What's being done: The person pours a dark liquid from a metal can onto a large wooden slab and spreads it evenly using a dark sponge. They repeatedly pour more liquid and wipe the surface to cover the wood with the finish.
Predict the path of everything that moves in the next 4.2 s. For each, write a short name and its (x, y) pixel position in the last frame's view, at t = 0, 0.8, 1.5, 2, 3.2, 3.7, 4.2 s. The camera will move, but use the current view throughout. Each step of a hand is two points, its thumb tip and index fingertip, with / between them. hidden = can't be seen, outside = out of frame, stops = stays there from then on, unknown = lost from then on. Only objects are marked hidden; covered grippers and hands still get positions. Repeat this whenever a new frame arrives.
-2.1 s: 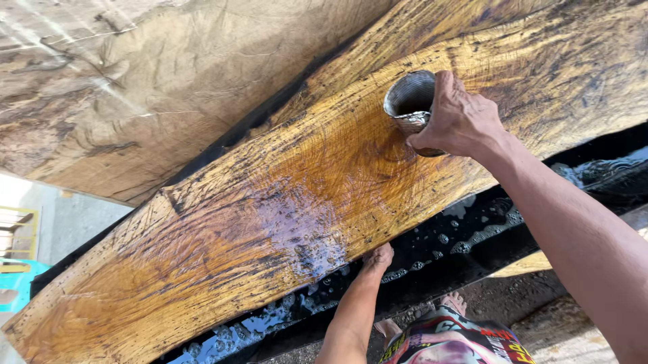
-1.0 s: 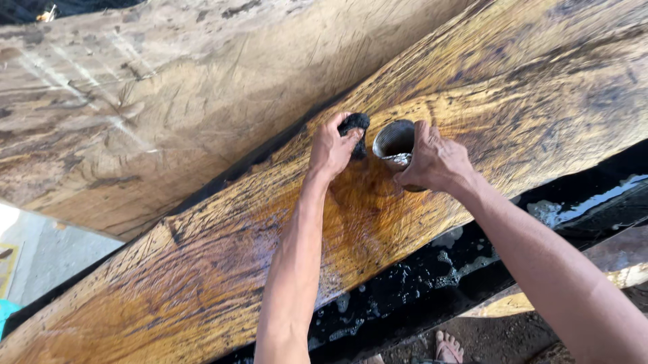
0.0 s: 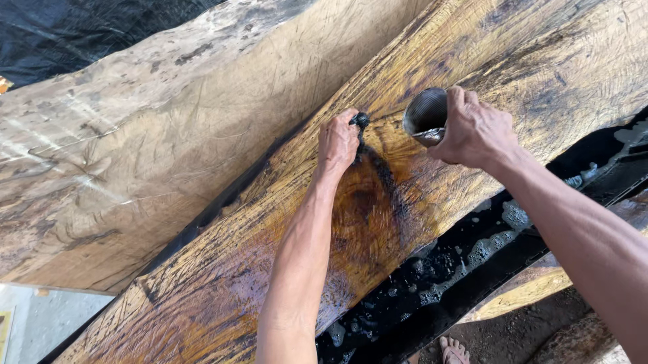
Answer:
ribbed metal can: (429, 121) (439, 118) (459, 119) (427, 125) (517, 81) hidden hidden
dark sponge: (358, 124) (371, 127) (425, 277) hidden (389, 125) (366, 136) (478, 252)
left hand: (351, 127)/(357, 113) (373, 132)/(373, 116) (440, 296)/(437, 279) (410, 284)/(391, 254) (385, 130)/(386, 114) (364, 143)/(369, 135) (484, 264)/(480, 239)
right hand: (427, 154)/(460, 96) (435, 147)/(470, 96) (450, 145)/(485, 89) (430, 151)/(440, 83) (504, 97)/(529, 46) unknown

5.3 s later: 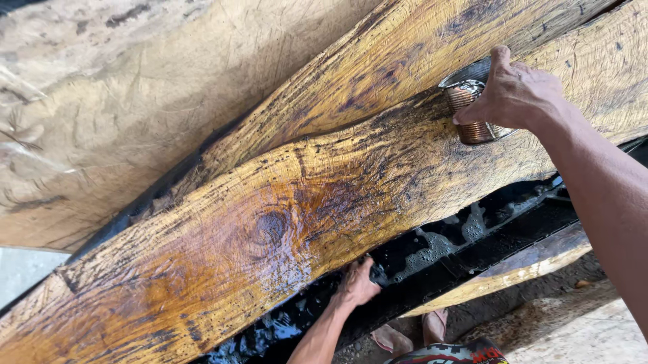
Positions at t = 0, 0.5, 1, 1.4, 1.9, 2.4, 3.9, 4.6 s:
ribbed metal can: (474, 102) (468, 104) (465, 104) (463, 103) (465, 104) (471, 106) (546, 85) (534, 58)
dark sponge: (373, 271) (398, 182) (376, 110) (332, 132) (373, 129) (359, 225) (418, 257) (470, 60)
left hand: (378, 286)/(371, 261) (402, 196)/(394, 170) (383, 118)/(372, 101) (336, 129)/(331, 125) (363, 137)/(370, 118) (369, 242)/(358, 215) (430, 270)/(411, 238) (478, 73)/(465, 42)
right hand: (456, 121)/(501, 53) (448, 123)/(495, 58) (447, 121)/(488, 63) (445, 124)/(488, 63) (448, 122)/(490, 62) (459, 124)/(498, 62) (545, 123)/(552, 41) (528, 98)/(564, 10)

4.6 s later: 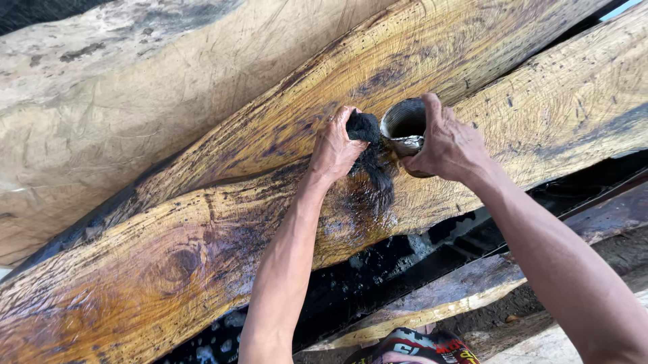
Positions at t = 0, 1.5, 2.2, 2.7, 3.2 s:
ribbed metal can: (408, 133) (391, 184) (292, 311) hidden hidden
dark sponge: (361, 128) (306, 225) outside outside outside
left hand: (368, 140)/(357, 113) (319, 238)/(300, 210) outside outside outside
right hand: (404, 166)/(430, 96) (401, 218)/(403, 148) (317, 322)/(286, 283) (322, 278)/(292, 253) (304, 295)/(275, 263)

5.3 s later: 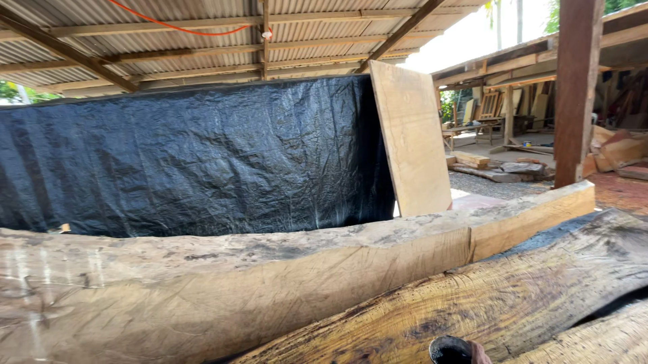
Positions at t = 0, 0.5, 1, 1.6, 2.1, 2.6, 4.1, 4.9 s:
ribbed metal can: (452, 353) (443, 351) outside outside outside outside outside outside
right hand: outside/(459, 326) outside/(458, 328) outside/(449, 343) outside/(439, 348) outside/(422, 350) outside/(422, 350) outside/(427, 345) outside/(426, 344)

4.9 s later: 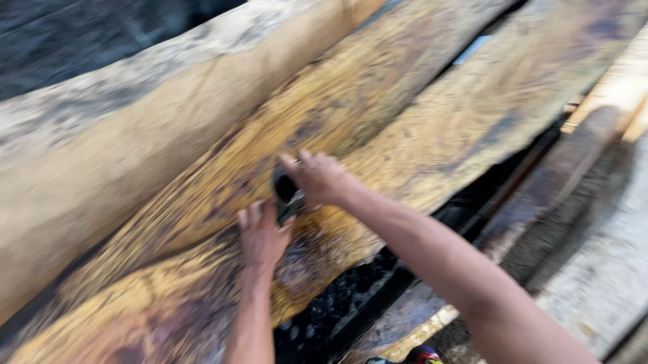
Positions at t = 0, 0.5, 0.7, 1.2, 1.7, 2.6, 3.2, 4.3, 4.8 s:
ribbed metal can: (290, 186) (282, 193) (284, 191) (284, 191) (293, 191) (167, 271) (202, 248) (191, 252) (188, 254)
dark sponge: (277, 213) (271, 211) (275, 212) (267, 210) (232, 238) (169, 271) (162, 261) (117, 285) (85, 305)
left hand: (293, 220)/(274, 203) (282, 213)/(270, 201) (290, 222)/(273, 203) (280, 221)/(273, 204) (254, 246)/(232, 224) (187, 276)/(157, 252) (190, 269)/(167, 241) (117, 279)/(112, 263) (95, 300)/(79, 287)
right hand: (314, 210)/(280, 158) (312, 209)/(269, 166) (313, 208)/(270, 163) (311, 211)/(272, 163) (312, 216)/(274, 166) (190, 293)/(151, 239) (215, 274)/(193, 209) (203, 277)/(185, 217) (200, 278)/(181, 221)

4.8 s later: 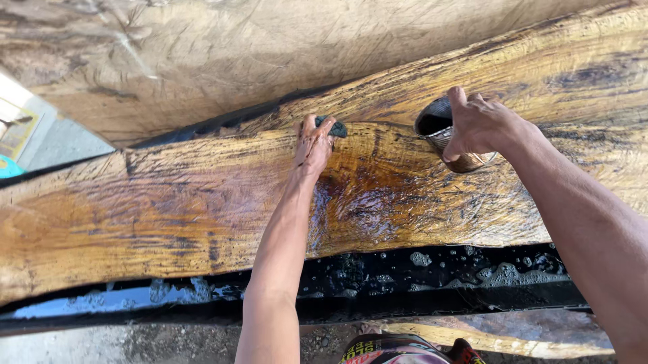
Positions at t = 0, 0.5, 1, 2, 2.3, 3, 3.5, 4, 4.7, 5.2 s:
ribbed metal can: (450, 132) (436, 141) (356, 132) (343, 122) (370, 124) (379, 128) (386, 128) (384, 142) (380, 139) (376, 139)
dark sponge: (328, 127) (300, 142) (301, 129) (323, 129) (339, 128) (327, 136) (326, 136) (328, 138) (356, 132) (354, 130)
left hand: (336, 129)/(332, 111) (318, 152)/(305, 123) (307, 138)/(306, 116) (339, 149)/(322, 111) (353, 147)/(336, 114) (333, 151)/(314, 121) (333, 151)/(313, 120) (335, 155)/(314, 122) (355, 131)/(353, 121) (354, 131)/(353, 117)
right hand: (453, 160)/(459, 98) (434, 167)/(432, 114) (355, 161)/(374, 96) (363, 142)/(338, 88) (388, 146)/(365, 94) (385, 158)/(374, 96) (388, 159)/(382, 87) (387, 177)/(383, 106) (383, 172)/(383, 106) (380, 172)/(378, 102)

